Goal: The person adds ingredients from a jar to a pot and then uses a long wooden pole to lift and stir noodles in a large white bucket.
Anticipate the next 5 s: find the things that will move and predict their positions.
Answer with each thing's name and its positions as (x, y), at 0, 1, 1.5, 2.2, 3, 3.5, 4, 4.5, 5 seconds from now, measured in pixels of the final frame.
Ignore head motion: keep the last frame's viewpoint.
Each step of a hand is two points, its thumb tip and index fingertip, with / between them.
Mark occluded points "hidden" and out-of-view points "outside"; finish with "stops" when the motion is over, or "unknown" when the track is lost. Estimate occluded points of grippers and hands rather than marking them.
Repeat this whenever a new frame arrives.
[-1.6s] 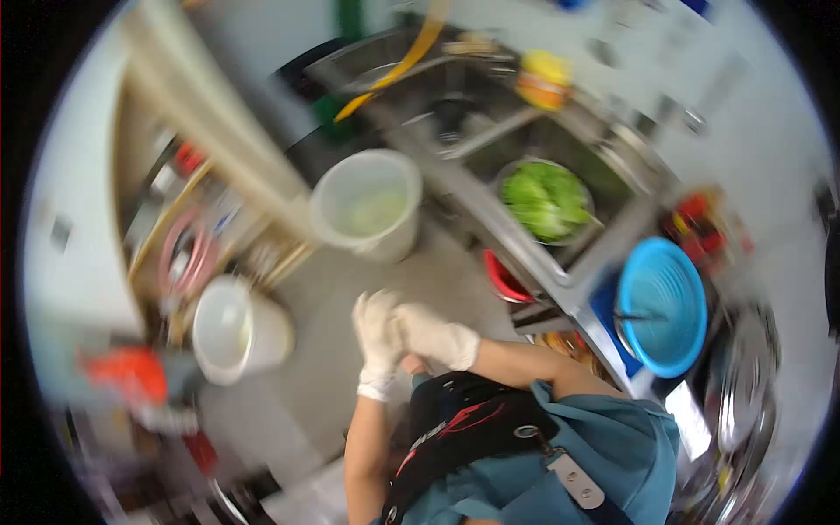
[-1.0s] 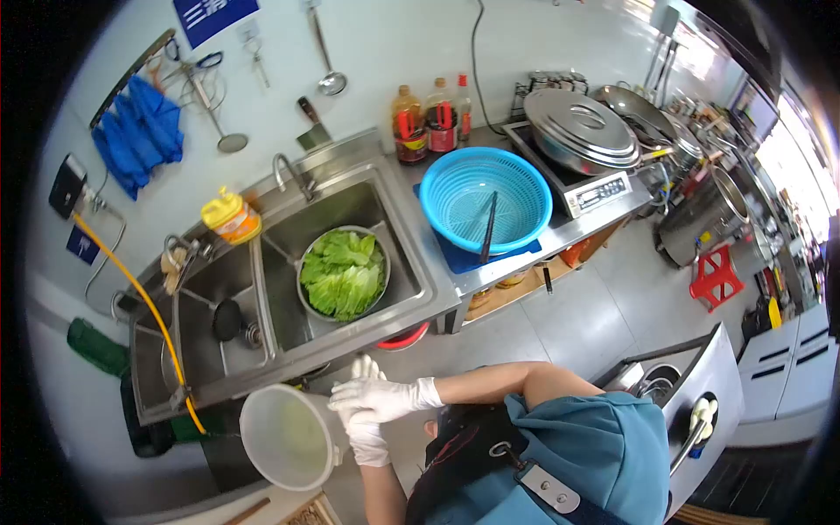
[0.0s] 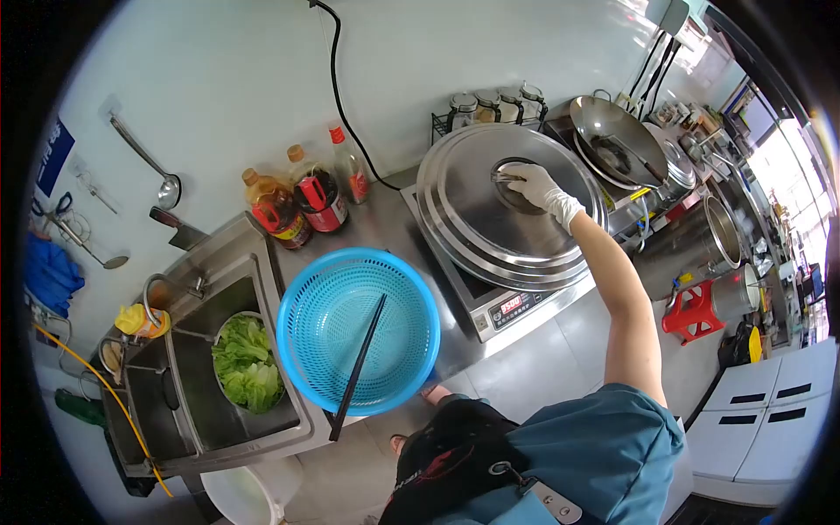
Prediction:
large steel pot lid: (511, 203) (588, 103) (582, 108) (512, 191) (470, 224) hidden hidden hidden (476, 217)
left hand: (349, 503)/(354, 499) (354, 510)/(362, 506) (345, 504)/(355, 497) (352, 511)/(361, 504) outside/(353, 521) outside outside outside unknown
right hand: (511, 186)/(503, 172) (603, 93)/(581, 93) (580, 93)/(568, 84) (506, 171)/(498, 157) (324, 224)/(316, 198) outside unknown

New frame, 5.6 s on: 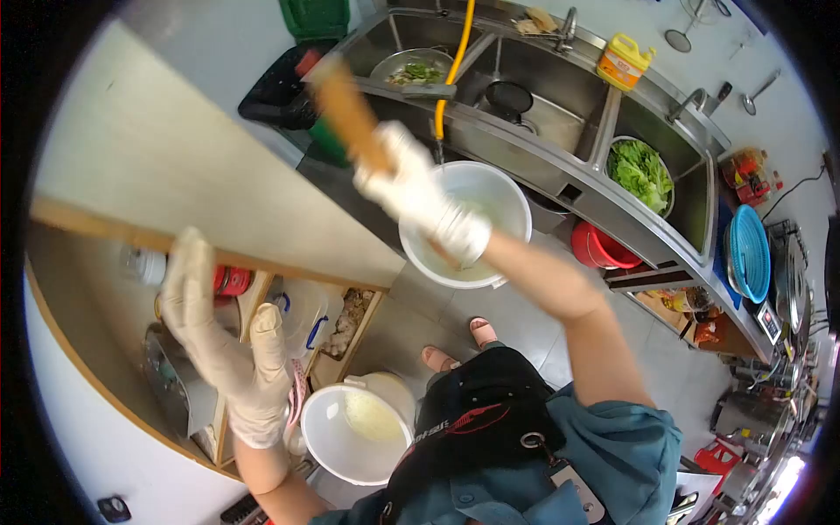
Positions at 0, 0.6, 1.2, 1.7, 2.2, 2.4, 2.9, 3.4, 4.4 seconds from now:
long wooden pole: (387, 168) (416, 330) (446, 352) (450, 359) (449, 362) (406, 374) (356, 320) (422, 332) (449, 360)
left hand: (279, 300)/(216, 241) (397, 375)/(385, 381) (434, 452)/(422, 446) (432, 473)/(426, 472) (422, 491)/(415, 492) (354, 505)/(344, 502) (263, 351)/(254, 341) (397, 399)/(385, 397) (416, 485)/(413, 490)
right hand: (363, 175)/(363, 148) (427, 320)/(436, 281) (446, 312)/(447, 318) (439, 337)/(440, 346) (428, 356)/(431, 365) (391, 356)/(393, 366) (420, 260)/(406, 267) (441, 273)/(438, 284) (427, 352)/(432, 359)

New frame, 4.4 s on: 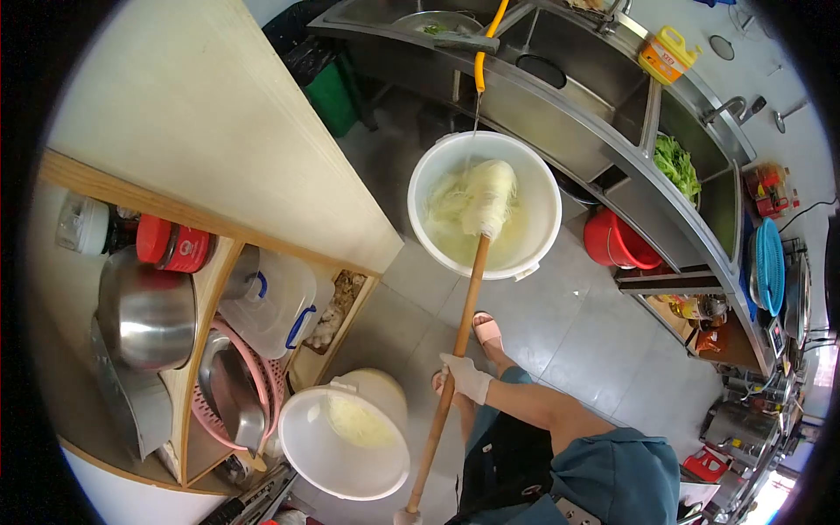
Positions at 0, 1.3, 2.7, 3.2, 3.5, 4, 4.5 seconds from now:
long wooden pole: (455, 361) (416, 286) (463, 350) (454, 330) (447, 314) (431, 278) (437, 320)
bunch of pale noodles: (479, 201) (506, 187) (481, 199) (489, 196) (494, 195) (503, 192) (496, 190)
left hand: (416, 505)/(413, 511) (260, 444)/(264, 479) (422, 504)/(420, 505) unknown
right hand: (442, 356)/(447, 364) (429, 240)/(425, 251) (441, 365)/(446, 371) unknown

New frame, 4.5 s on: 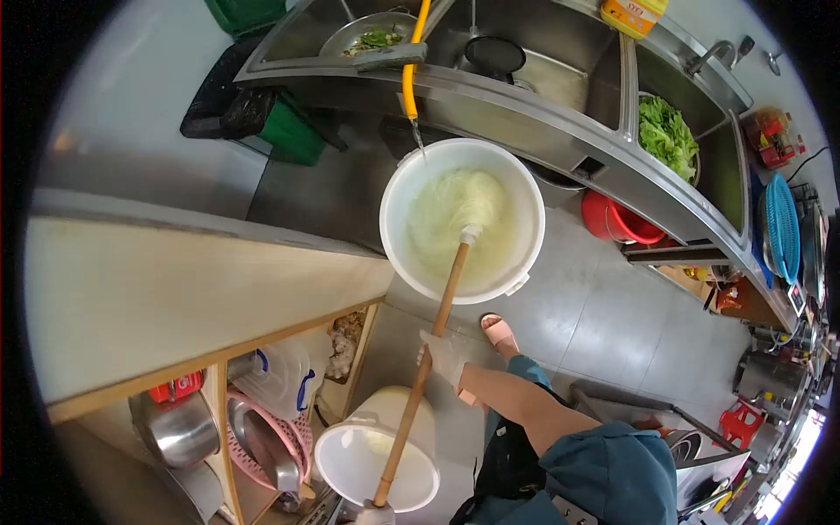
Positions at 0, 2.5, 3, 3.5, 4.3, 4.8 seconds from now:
long wooden pole: (425, 364) hidden hidden (367, 389) (429, 372) (454, 356)
bunch of pale noodles: (466, 210) hidden hidden (486, 225) (456, 223) (441, 222)

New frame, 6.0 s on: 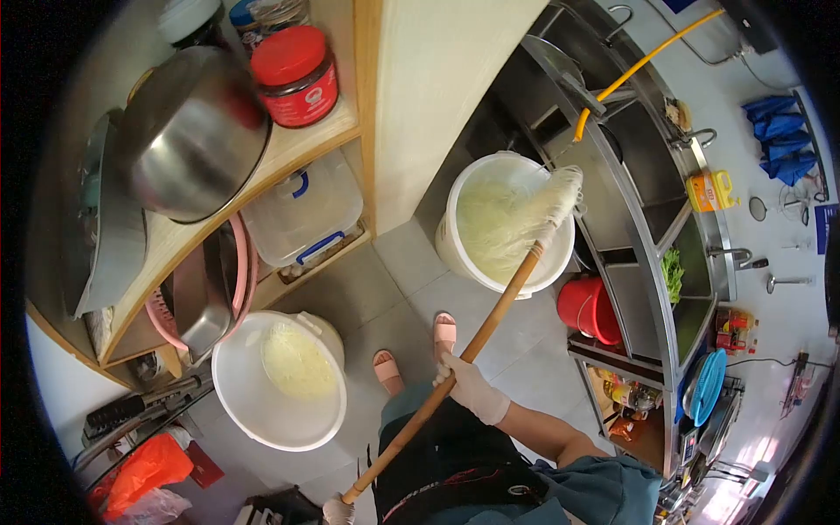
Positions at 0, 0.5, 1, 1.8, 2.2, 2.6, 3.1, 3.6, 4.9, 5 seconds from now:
long wooden pole: (475, 344) (470, 346) (463, 356) (414, 341) (483, 284) (466, 265) (451, 302) (448, 309) (463, 350) (463, 350)
bunch of pale noodles: (518, 220) (508, 216) (501, 223) (516, 218) (590, 209) (555, 214) (532, 217) (517, 212) (513, 223) (512, 223)
left hand: (349, 500)/(344, 500) (355, 501)/(350, 502) (347, 511)/(342, 512) (296, 500)/(292, 503) (377, 489)/(392, 502) (418, 306)/(413, 303) (354, 422)/(340, 425) (337, 436)/(333, 436) (336, 499)/(331, 500) (336, 501)/(331, 502)
right hand: (445, 355)/(449, 363) (442, 352)/(446, 360) (437, 361)/(440, 366) (409, 310)/(415, 319) (478, 231)/(473, 238) (477, 245)/(470, 246) (468, 275)/(464, 282) (446, 293)/(448, 303) (444, 344)/(449, 352) (445, 346)/(449, 354)

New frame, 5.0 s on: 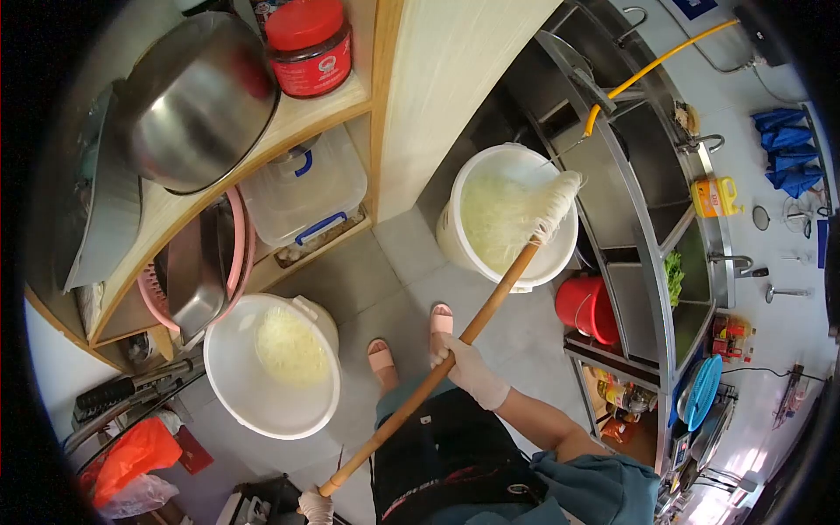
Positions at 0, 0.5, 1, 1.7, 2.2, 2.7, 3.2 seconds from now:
long wooden pole: (462, 341) (401, 324) (480, 258) (420, 276) (425, 296) (450, 316) (478, 327)
bunch of pale noodles: (518, 214) (541, 209) (568, 200) (534, 212) (521, 202) (517, 206) (528, 211)
left hand: (326, 492)/(321, 493) (234, 489)/(225, 497) (486, 264)/(488, 265) (275, 346)/(265, 354) (315, 407)/(307, 411) (339, 448)/(334, 449) (331, 471)/(324, 472)
right hand: (445, 336)/(449, 344) (425, 262)/(428, 274) (492, 236)/(488, 238) (454, 248)/(449, 253) (449, 257)/(445, 269) (443, 304)/(450, 306) (459, 322)/(461, 332)

